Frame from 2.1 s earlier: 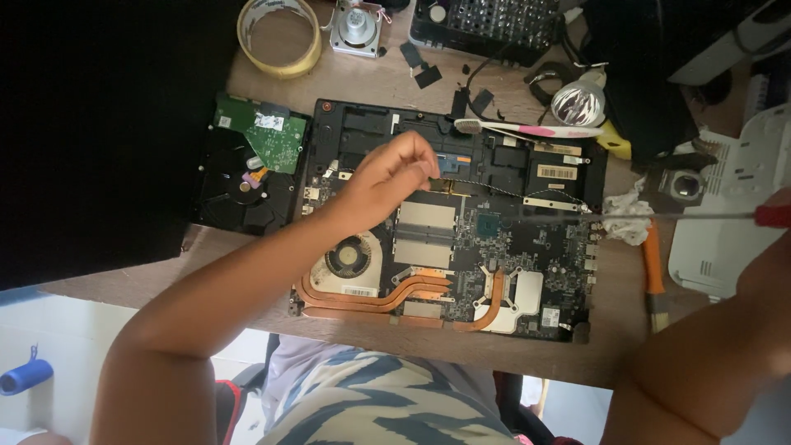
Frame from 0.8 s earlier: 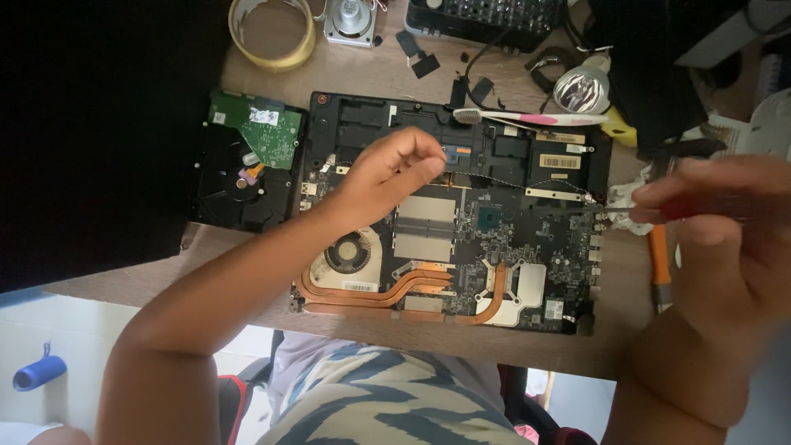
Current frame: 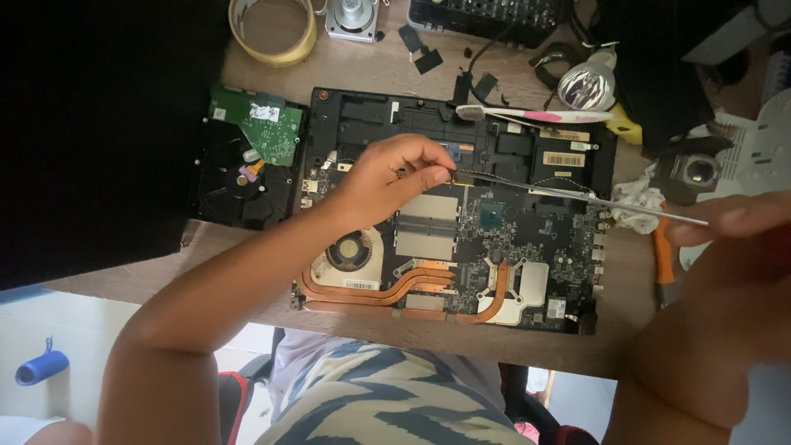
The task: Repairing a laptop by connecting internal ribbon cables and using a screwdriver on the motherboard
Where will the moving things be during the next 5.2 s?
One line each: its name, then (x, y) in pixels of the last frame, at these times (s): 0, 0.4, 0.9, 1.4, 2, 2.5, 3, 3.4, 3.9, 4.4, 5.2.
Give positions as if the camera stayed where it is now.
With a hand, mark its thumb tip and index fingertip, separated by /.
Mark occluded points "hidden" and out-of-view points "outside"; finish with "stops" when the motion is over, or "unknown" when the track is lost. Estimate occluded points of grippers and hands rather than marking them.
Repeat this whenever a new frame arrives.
long screwdriver with red handle: (655, 213) (655, 214) (651, 214) (651, 213) (651, 213) (632, 265) (605, 337) (600, 334) (602, 327) (598, 325) (594, 328)
left hand: (443, 174)/(450, 167) (444, 175)/(451, 168) (444, 176)/(451, 170) (444, 177)/(455, 170) (447, 178)/(457, 160) (445, 171)/(455, 156) (449, 180)/(460, 172) (447, 180)/(459, 174) (447, 182)/(460, 172) (448, 181)/(460, 173) (462, 231)/(472, 228)
right hand: (788, 233)/(713, 230) outside/(725, 229) outside/(721, 227) outside/(692, 233) (731, 231)/(678, 219) (765, 323)/(705, 300) (720, 382)/(656, 356) (675, 383)/(630, 340) (654, 342)/(603, 324) (650, 355)/(602, 322) (633, 353)/(595, 335)

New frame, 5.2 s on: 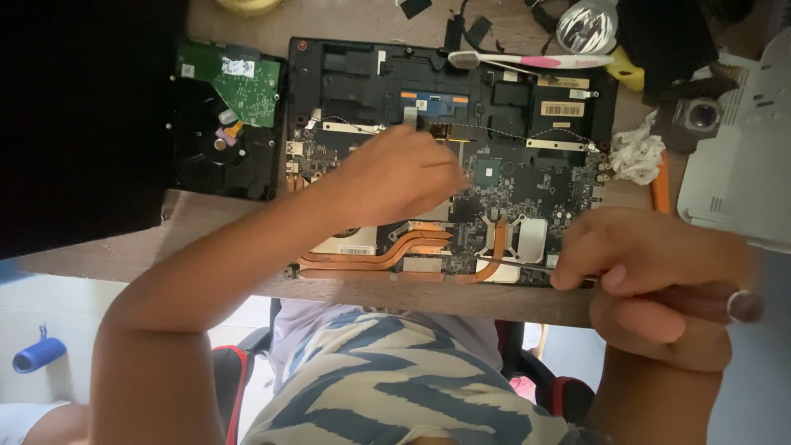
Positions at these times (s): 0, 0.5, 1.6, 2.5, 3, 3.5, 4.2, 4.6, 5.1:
long screwdriver with red handle: (596, 276) (577, 280) (585, 276) (597, 281) (597, 263) (594, 272) (605, 277) (596, 287) (600, 270)
left hand: (455, 188)/(465, 185) (502, 285)/(518, 273) (490, 277)/(511, 271) (490, 278)/(496, 265) (486, 266)/(509, 260) (487, 267)/(492, 260) (489, 269)/(494, 260) (489, 265)/(502, 268) (492, 267)/(509, 260)
right hand: (637, 298)/(597, 283) (624, 313)/(592, 280) (655, 313)/(727, 265) (621, 348)/(727, 276) (635, 319)/(684, 238) (649, 283)/(646, 241) (701, 329)/(706, 285) (657, 370)/(669, 294) (647, 329)/(678, 260)

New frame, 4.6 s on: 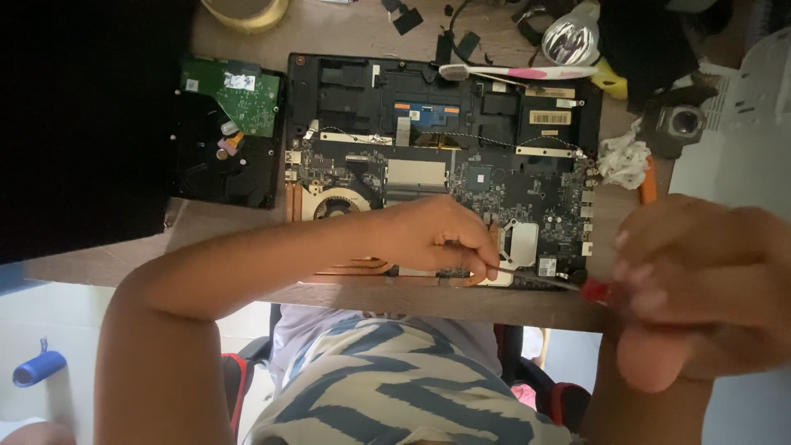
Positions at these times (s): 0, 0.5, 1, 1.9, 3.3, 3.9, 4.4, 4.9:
long screwdriver with red handle: (583, 289) (589, 274) (583, 270) (584, 289) (583, 267) (579, 272) (577, 284) (561, 292)
right hand: (644, 369)/(651, 295) (637, 331)/(661, 263) (712, 280)/(655, 237) (652, 300)/(648, 290) (600, 281)/(682, 253) (692, 308)/(649, 282) (594, 348)/(647, 281) (644, 306)/(608, 347)

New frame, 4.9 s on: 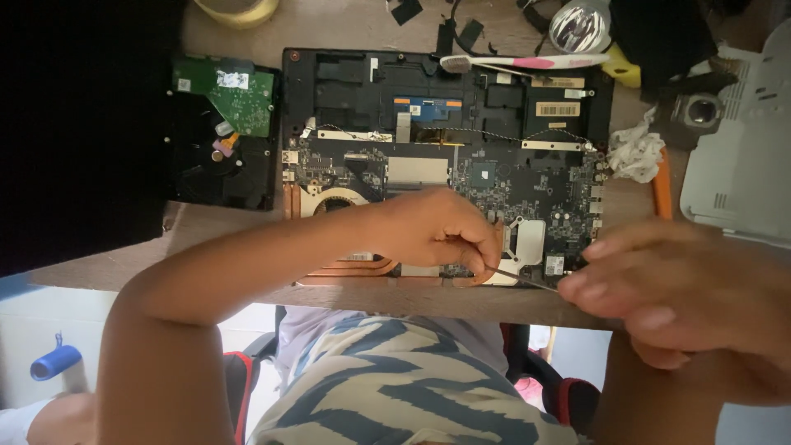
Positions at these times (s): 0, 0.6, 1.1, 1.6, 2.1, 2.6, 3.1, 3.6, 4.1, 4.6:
long screwdriver with red handle: (566, 294) (553, 319) (552, 332) (628, 251) (678, 197) (626, 150) (612, 135) stops
left hand: (481, 269)/(490, 268) (480, 274)/(481, 280) (478, 276)/(484, 278) (406, 258)/(414, 208) (409, 295)/(408, 215) (410, 294)/(409, 215) (390, 288)/(405, 244) (332, 120)/(331, 113) (333, 126)/(336, 123) (336, 128)/(339, 123)
right hand: (655, 308)/(616, 349) (584, 393)/(608, 341) (539, 360)/(608, 350) unknown

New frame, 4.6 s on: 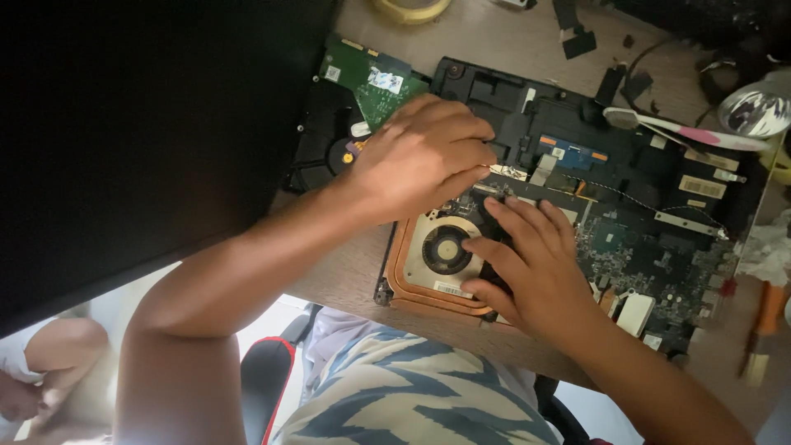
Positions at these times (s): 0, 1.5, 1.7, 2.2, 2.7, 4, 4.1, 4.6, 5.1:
left hand: (485, 165)/(488, 160) (501, 210)/(500, 184) (494, 210)/(494, 185) (492, 217)/(500, 199) (482, 225)/(496, 207) (494, 201)/(488, 185) (495, 200)/(489, 187) (487, 205)/(482, 199) (482, 208)/(483, 195)
right hand: (465, 285)/(469, 241) (495, 248)/(487, 233) (495, 248)/(488, 224) (496, 251)/(494, 223) (499, 248)/(498, 219) (508, 242)/(505, 212) (509, 241)/(506, 211) (507, 241)/(500, 218) (506, 241)/(499, 220)

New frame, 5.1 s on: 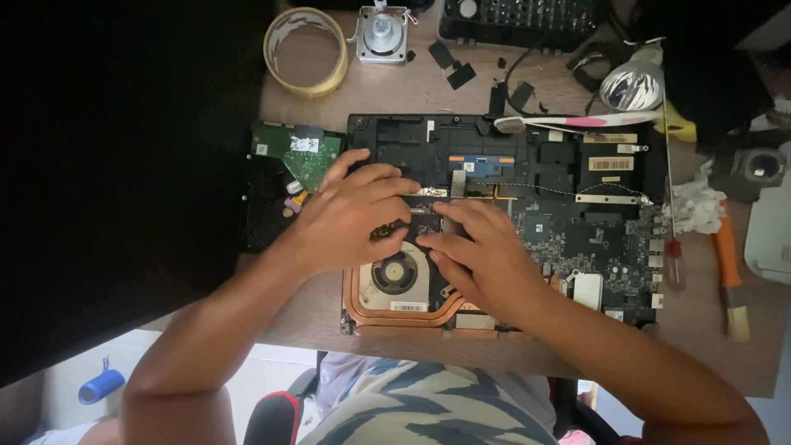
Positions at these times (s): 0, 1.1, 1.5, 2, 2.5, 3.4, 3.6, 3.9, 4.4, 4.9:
thin twisted black-and-white wire: (548, 188) (548, 188) (548, 188) (548, 188) (548, 188) (548, 188) (548, 188) (584, 193) (571, 202) (573, 197)
left hand: (409, 228)/(408, 217) (404, 217)/(408, 207) (413, 231)/(410, 207) (414, 238)/(405, 225) (415, 236)/(412, 217) (419, 230)/(422, 221) (466, 230)/(470, 222) (565, 209)/(574, 187) (562, 206)/(560, 199) (565, 199)/(563, 197)
right hand: (433, 252)/(421, 236) (419, 230)/(428, 231) (419, 230)/(428, 233) (433, 207)/(434, 202) (440, 203)/(433, 196) (647, 181)/(645, 169) (629, 190)/(636, 175) (641, 193)/(641, 191) (725, 169)/(717, 156) (747, 169)/(745, 162)

